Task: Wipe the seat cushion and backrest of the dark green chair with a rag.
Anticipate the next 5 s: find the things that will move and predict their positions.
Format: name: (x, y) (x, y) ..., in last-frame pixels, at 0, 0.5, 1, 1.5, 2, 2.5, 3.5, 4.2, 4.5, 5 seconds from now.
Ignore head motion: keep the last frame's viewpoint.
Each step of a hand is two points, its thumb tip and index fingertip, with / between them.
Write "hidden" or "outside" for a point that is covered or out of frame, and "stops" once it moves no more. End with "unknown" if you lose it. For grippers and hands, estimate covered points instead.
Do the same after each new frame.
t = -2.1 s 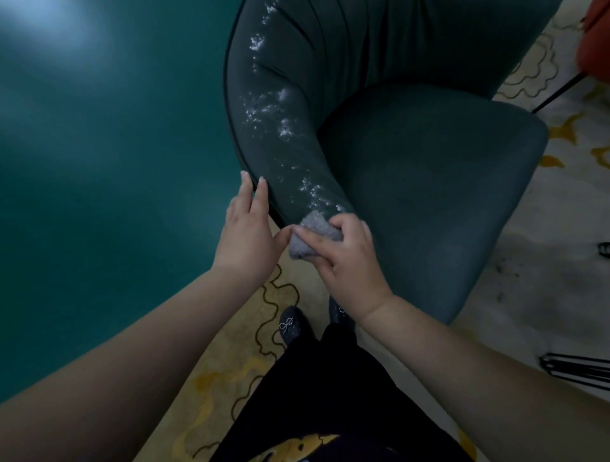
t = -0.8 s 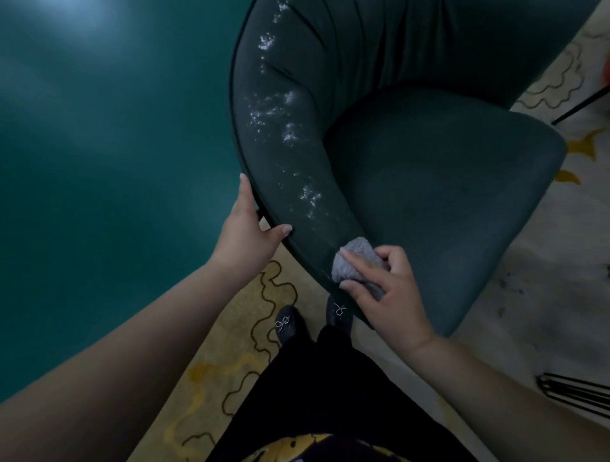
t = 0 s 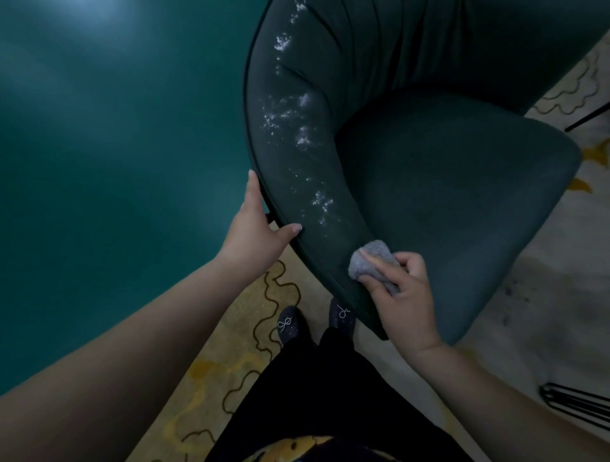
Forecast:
small gray rag: (373, 262) (338, 226) (301, 182) (280, 146) (275, 117) (279, 114) (313, 128) (321, 78) (324, 174) (312, 172)
left hand: (299, 223)/(255, 164) (292, 229)/(250, 163) (301, 242)/(251, 165) unknown
right hand: (358, 276)/(361, 251) (329, 245)/(323, 211) (299, 201)/(285, 174) (281, 161)/(267, 142) (277, 134)/(264, 112) (279, 131)/(265, 107) (305, 144)/(302, 112) (314, 82)/(326, 62) (313, 191)/(312, 158) (304, 187)/(301, 155)

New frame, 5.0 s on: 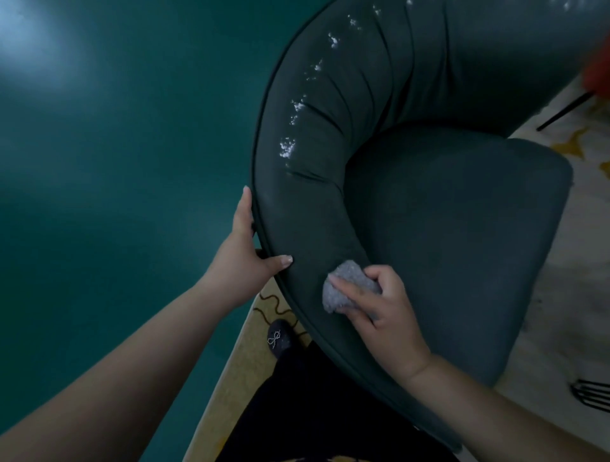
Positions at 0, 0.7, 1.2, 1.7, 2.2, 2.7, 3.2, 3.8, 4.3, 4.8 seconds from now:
small gray rag: (347, 286) (302, 153) (295, 159) (288, 147) (296, 103) (315, 86) (322, 88) (321, 96) (335, 56) (365, 14)
left hand: (286, 257)/(246, 185) (280, 209)/(250, 128) (267, 183)/(263, 95) (259, 157)/(268, 69) (265, 154)/(270, 77) (267, 151)/(273, 70) (273, 142)/(277, 65) (291, 110)/(291, 39) (295, 75)/(321, 10) (311, 59)/outside
right hand: (341, 302)/(332, 271) (294, 174)/(293, 138) (287, 180)/(281, 139) (281, 166)/(275, 127) (291, 122)/(287, 83) (306, 101)/(307, 67) (313, 102)/(318, 68) (308, 109)/(315, 80) (323, 64)/(336, 35) (354, 24)/outside

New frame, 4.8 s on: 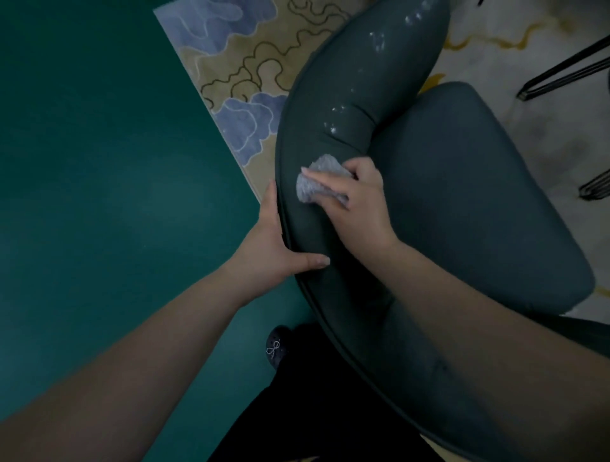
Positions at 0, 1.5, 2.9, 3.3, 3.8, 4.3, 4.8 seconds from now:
small gray rag: (321, 179) (334, 144) (368, 30) (368, 23) outside outside (394, 7)
left hand: (322, 260)/(280, 178) (301, 156)/(304, 70) (349, 81)/(332, 33) (349, 81)/(335, 30) (375, 44)/(362, 6) (377, 36)/(363, 6) (375, 37)/(361, 9)
right hand: (316, 193)/(307, 165) (322, 156)/(327, 126) (363, 41)/(362, 18) (366, 32)/(363, 12) (418, 7)/outside outside (392, 13)/outside

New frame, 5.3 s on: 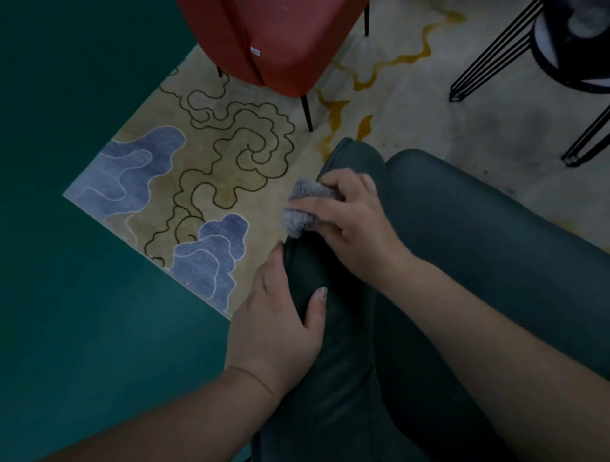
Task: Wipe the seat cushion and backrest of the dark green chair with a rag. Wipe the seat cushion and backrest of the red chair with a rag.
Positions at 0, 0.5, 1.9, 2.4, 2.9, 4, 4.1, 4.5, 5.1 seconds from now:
small gray rag: (308, 206) (339, 181) (357, 174) (408, 275) (335, 234) outside outside outside outside
left hand: (324, 287)/(281, 238) (324, 287)/(282, 237) (317, 285)/(280, 239) (319, 283)/(281, 236) (171, 296)/(173, 246) (118, 18)/outside outside outside outside
right hand: (307, 216)/(292, 202) (336, 193)/(327, 167) (350, 186)/(351, 155) (404, 282)/(404, 256) (327, 239)/(328, 218) outside outside outside outside

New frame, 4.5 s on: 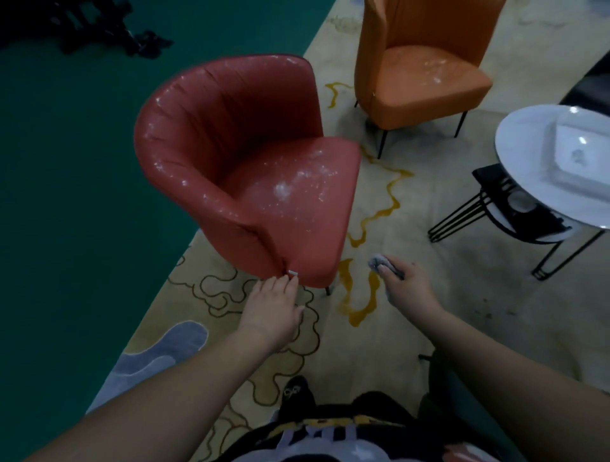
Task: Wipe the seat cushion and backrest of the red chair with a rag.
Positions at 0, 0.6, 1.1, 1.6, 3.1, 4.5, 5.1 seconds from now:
small gray rag: (383, 265) (422, 177) (403, 138) (352, 107) (275, 209) (284, 234) (319, 218)
left hand: (304, 300)/(295, 270) (358, 210)/(346, 193) (351, 170)/(337, 159) (310, 152)/(294, 146) (306, 234)/(296, 243) (316, 245)/(303, 254) (315, 242)/(302, 250)
right hand: (381, 265)/(374, 256) (422, 177)/(416, 172) (402, 139)/(396, 135) (350, 109)/(344, 106) (282, 211)/(265, 213) (290, 233)/(280, 237) (323, 216)/(319, 224)

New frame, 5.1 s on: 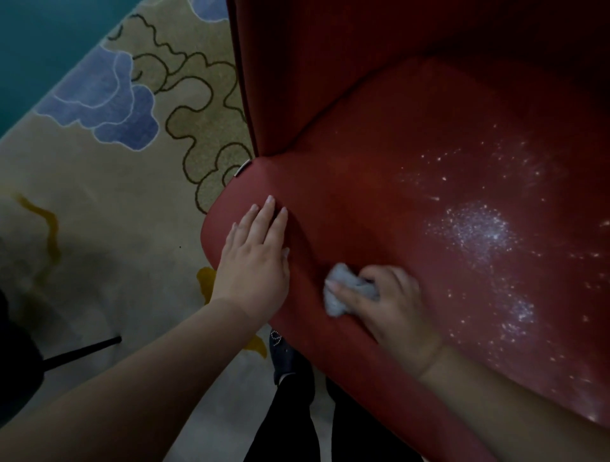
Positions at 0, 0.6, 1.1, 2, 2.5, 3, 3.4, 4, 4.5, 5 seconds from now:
small gray rag: (347, 290) (410, 227) (425, 133) (384, 92) (424, 169) (458, 163) (500, 123) (488, 136) (555, 124) outside
left hand: (282, 246)/(279, 207) (306, 233)/(307, 194) (315, 204)/(311, 168) (300, 203)/(285, 170) (358, 188)/(350, 152) (390, 171)/(383, 135) (391, 171)/(388, 135) (402, 169)/(399, 132) (430, 169)/(429, 129) (430, 170)/(431, 132)
right hand: (349, 302)/(329, 279) (413, 238)/(401, 210) (422, 144)/(423, 114) (386, 106)/(380, 82) (424, 184)/(416, 161) (461, 179)/(453, 150) (492, 143)/(491, 116) (493, 146)/(487, 124) (550, 143)/(555, 125) outside

